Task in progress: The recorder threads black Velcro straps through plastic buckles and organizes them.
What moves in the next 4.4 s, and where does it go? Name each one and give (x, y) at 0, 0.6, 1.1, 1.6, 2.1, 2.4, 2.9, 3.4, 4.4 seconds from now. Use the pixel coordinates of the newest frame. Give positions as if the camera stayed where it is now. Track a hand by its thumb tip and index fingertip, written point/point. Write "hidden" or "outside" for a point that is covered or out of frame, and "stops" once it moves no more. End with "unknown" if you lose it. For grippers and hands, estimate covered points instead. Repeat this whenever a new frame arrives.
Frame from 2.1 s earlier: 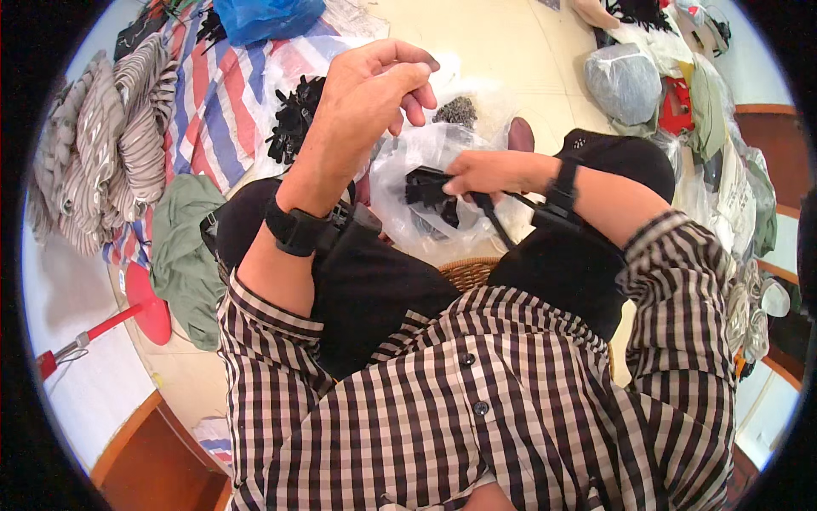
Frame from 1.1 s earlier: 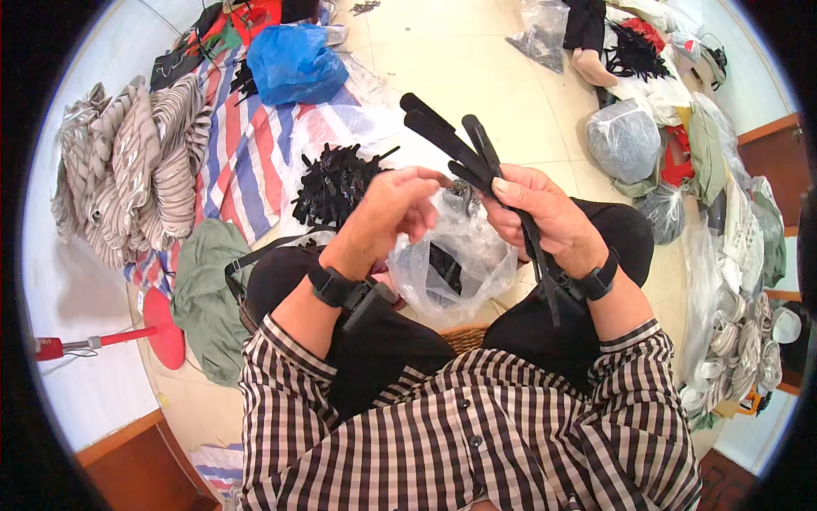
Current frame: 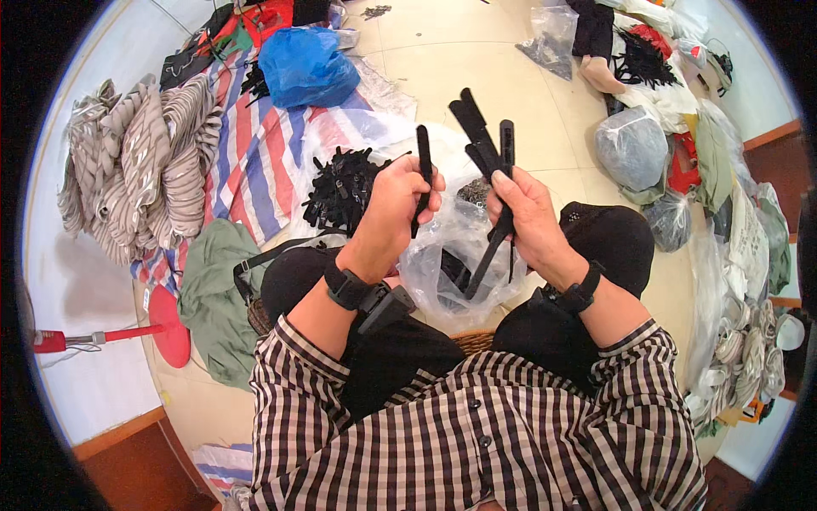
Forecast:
bundle of black Velcro straps: (493, 172) (449, 176) (378, 146) (458, 195) (461, 199) (463, 196) (468, 200) (481, 207) (411, 153)
left hand: (428, 179)/(435, 173) (463, 179)/(470, 181) (388, 126)/(399, 138) (491, 212)/(483, 215) (490, 220)/(486, 214) (485, 223)/(484, 215) (498, 218)/(491, 211) (494, 225)/(490, 225) (440, 154)/(448, 174)
right hand: (499, 172)/(496, 188) (472, 197)/(459, 213) (460, 226)/(460, 238) (513, 160)/(501, 166) (496, 176)/(489, 178) (510, 161)/(500, 167) (504, 163)/(495, 170) (518, 157)/(498, 165) (495, 184)/(501, 184)

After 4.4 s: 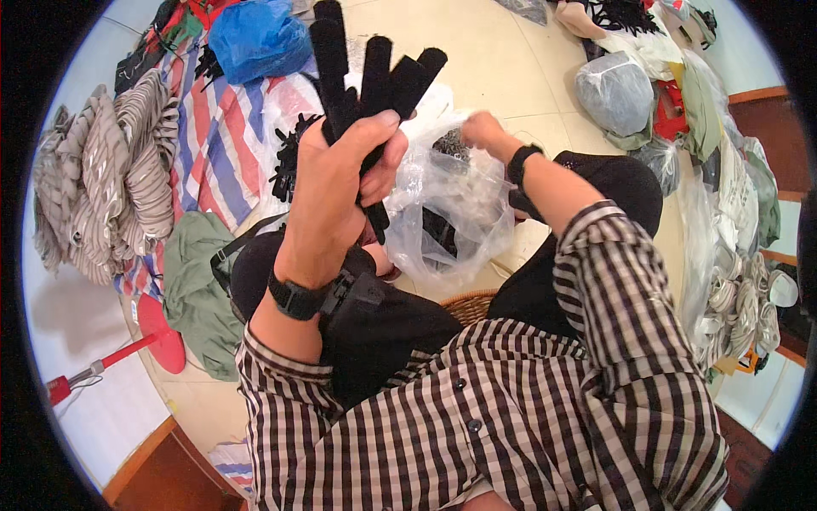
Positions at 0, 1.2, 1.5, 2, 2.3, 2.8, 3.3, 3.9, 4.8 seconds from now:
bundle of black Velcro straps: (364, 112) (375, 94) (352, 103) (375, 112) (387, 114) (395, 116) (394, 115) (408, 125) (397, 118)
small metal buckle: hidden (468, 169) (446, 139) (459, 136) (463, 143) (460, 154) (454, 152) (446, 150) (482, 104)
left hand: (398, 109)/(412, 132) (398, 105)/(419, 119) (379, 103)/(393, 110) (399, 116)/(409, 123) (416, 130)/(422, 136) (423, 137)/(419, 146) (422, 137)/(416, 147) (436, 150)/(430, 160) (421, 131)/(439, 126)
right hand: (470, 135)/(476, 135) (469, 160)/(471, 167) (449, 133)/(439, 134) (470, 124)/(453, 114) (470, 133)/(451, 123) (461, 144)/(439, 138) (460, 149)/(438, 146) (457, 149)/(452, 145) (494, 108)/(474, 96)

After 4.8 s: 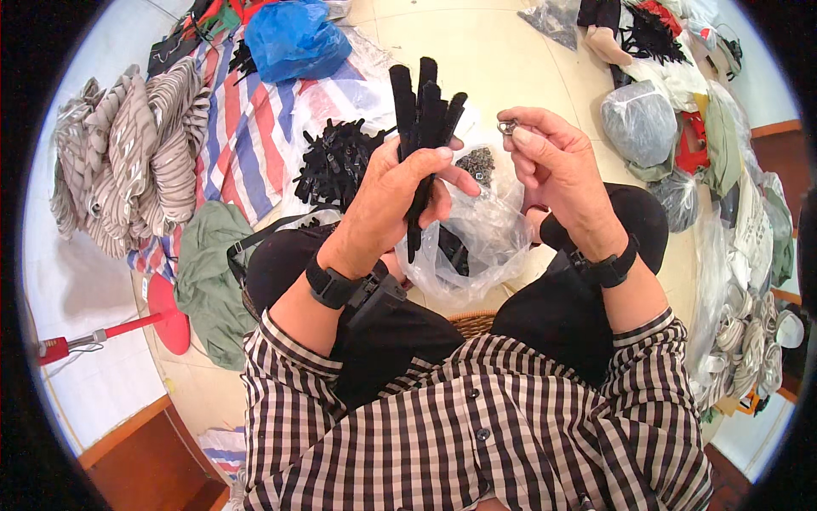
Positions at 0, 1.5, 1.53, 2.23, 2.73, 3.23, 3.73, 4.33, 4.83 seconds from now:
bundle of black Velcro straps: (424, 134) (441, 146) (441, 146) (443, 147) (447, 153) (440, 150) (441, 153) (441, 153) (418, 144)
single black Velcro strap: hidden (456, 182) (456, 182) (457, 187) (463, 197) (469, 186) (477, 179) (486, 174) (497, 209)
small metal buckle: (507, 128) (504, 138) (504, 138) (506, 148) (500, 173) (488, 172) (491, 168) (497, 155) (486, 192)
left hand: (446, 149)/(464, 145) (465, 165)/(465, 179) (466, 165)/(465, 179) (470, 170)/(469, 185) (473, 180)/(479, 185) (470, 169)/(481, 180) (469, 177)/(479, 178) (468, 168)/(481, 165) (446, 153)/(451, 182)
right hand: (518, 133)/(500, 119) (516, 139)/(496, 125) (516, 140)/(495, 126) (516, 154)/(495, 136) (515, 179)/(494, 159) (498, 181)/(483, 163) (501, 174)/(485, 160) (506, 150)/(487, 151) (481, 204)/(483, 202)

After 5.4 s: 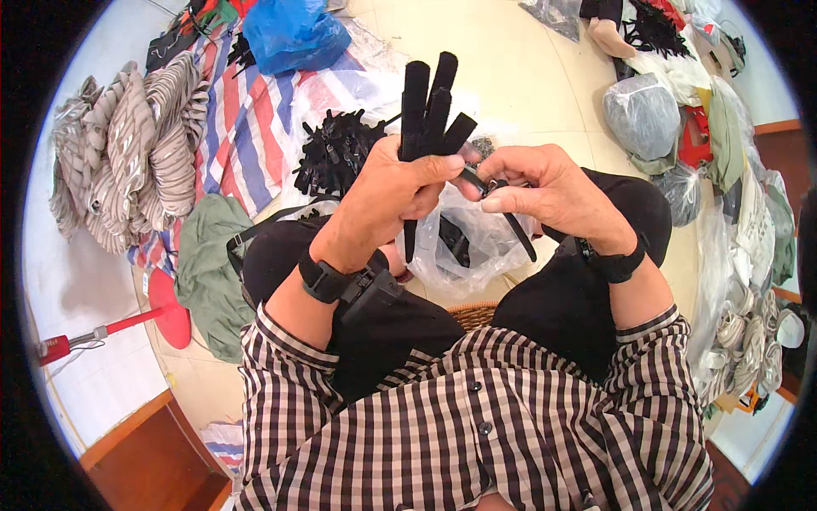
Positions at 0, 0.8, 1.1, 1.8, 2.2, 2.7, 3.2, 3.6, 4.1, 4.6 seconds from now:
bundle of black Velcro straps: (426, 130) (455, 172) (419, 131) (423, 130) (409, 124) (421, 130) (410, 128) (404, 118) (406, 120) (400, 123)
single black Velcro strap: (503, 208) (539, 179) (533, 198) (515, 198) (496, 176) (494, 158) (499, 165) (509, 162) (507, 170) (514, 175)
small metal buckle: (490, 187) (521, 144) (508, 166) (471, 174) (460, 157) (472, 162) (478, 164) (487, 158) (486, 169) (496, 170)
left hand: (458, 159)/(467, 159) (453, 197)/(459, 189) (450, 155)/(451, 160) (453, 164)/(455, 187) (445, 153)/(449, 178) (453, 153)/(456, 180) (443, 152)/(453, 166) (443, 149)/(453, 155) (445, 153)/(452, 158) (441, 156)/(448, 163)
right hand: (488, 209)/(482, 190) (522, 151)/(508, 152) (508, 180)/(501, 175) (507, 169)/(487, 164) (526, 117)/(506, 122) (474, 186)/(469, 154) (481, 181)/(479, 147) (486, 167)/(491, 137) (486, 180)/(487, 153) (491, 185)/(494, 159)

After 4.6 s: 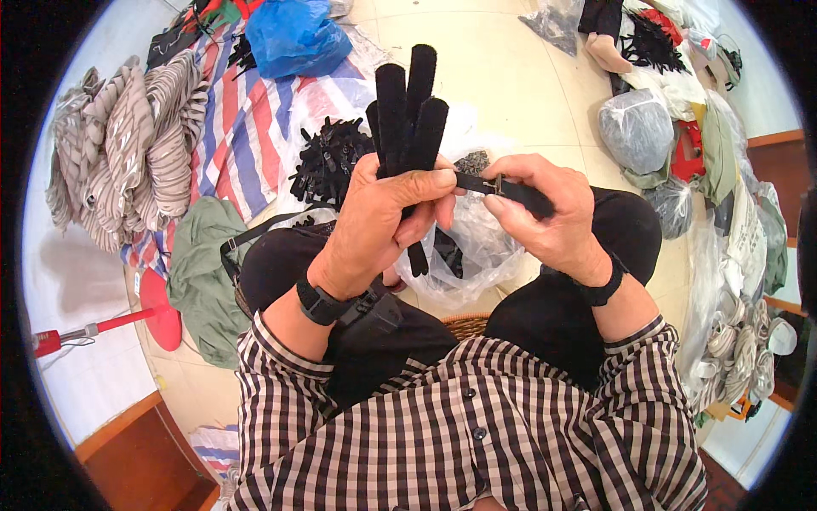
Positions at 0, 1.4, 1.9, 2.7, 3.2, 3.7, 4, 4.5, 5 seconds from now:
bundle of black Velcro straps: (407, 138) (431, 158) (441, 168) (433, 168) (444, 174) (451, 183) (461, 190) (458, 188) (443, 175)
single black Velcro strap: (514, 192) (518, 212) (508, 223) (519, 221) (506, 230) (508, 227) (504, 230) (497, 227) (506, 222)
small metal buckle: (498, 187) (499, 206) (490, 222) (505, 218) (487, 230) (485, 232) (485, 232) (478, 225) (486, 220)
left hand: (446, 171)/(452, 179) (468, 196)/(466, 205) (478, 214)/(469, 211) (479, 215)/(475, 219) (476, 233)/(465, 228) (472, 226)/(461, 239) (475, 229)/(466, 227) (477, 224)/(468, 227) (472, 214)/(467, 223)
right hand: (492, 201)/(495, 176) (488, 222)/(492, 195) (491, 233)/(490, 204) (496, 235)/(495, 202) (490, 252)/(485, 213) (495, 244)/(486, 220) (492, 229)/(487, 223) (486, 224)/(486, 219) (486, 238)/(488, 208)

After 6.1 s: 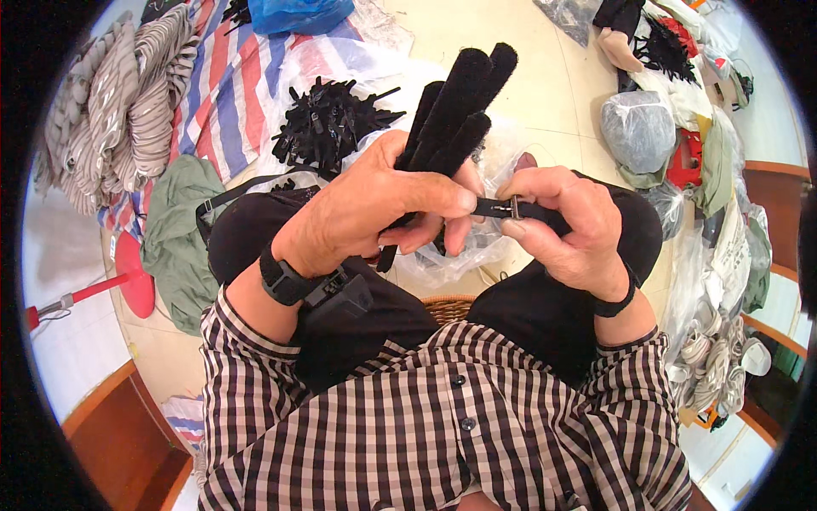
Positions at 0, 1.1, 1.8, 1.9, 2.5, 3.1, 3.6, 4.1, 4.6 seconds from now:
bundle of black Velcro straps: (444, 133) (426, 127) (450, 139) (451, 140) (460, 150) (475, 160) (475, 167) (474, 155) (460, 132)
single black Velcro strap: (523, 211) (516, 207) (513, 213) (513, 214) (516, 216) (511, 207) (504, 209) (509, 187) (503, 188)
small metal buckle: (513, 208) (511, 207) (496, 210) (495, 211) (493, 213) (486, 209) (477, 211) (483, 186) (472, 174)
left hand: (475, 201)/(468, 207) (456, 176)/(460, 192) (481, 203)/(471, 206) (480, 204)/(470, 206) (481, 206)/(475, 202) (478, 207)/(474, 209) (468, 212)/(463, 214) (473, 201)/(472, 205) (466, 177)/(468, 181)
right hand: (502, 226)/(506, 190) (508, 223)/(512, 191) (500, 227)/(501, 196) (500, 228)/(500, 197) (498, 227)/(500, 200) (500, 210)/(500, 206) (492, 210)/(502, 207) (497, 191)/(499, 184) (508, 170)/(493, 164)

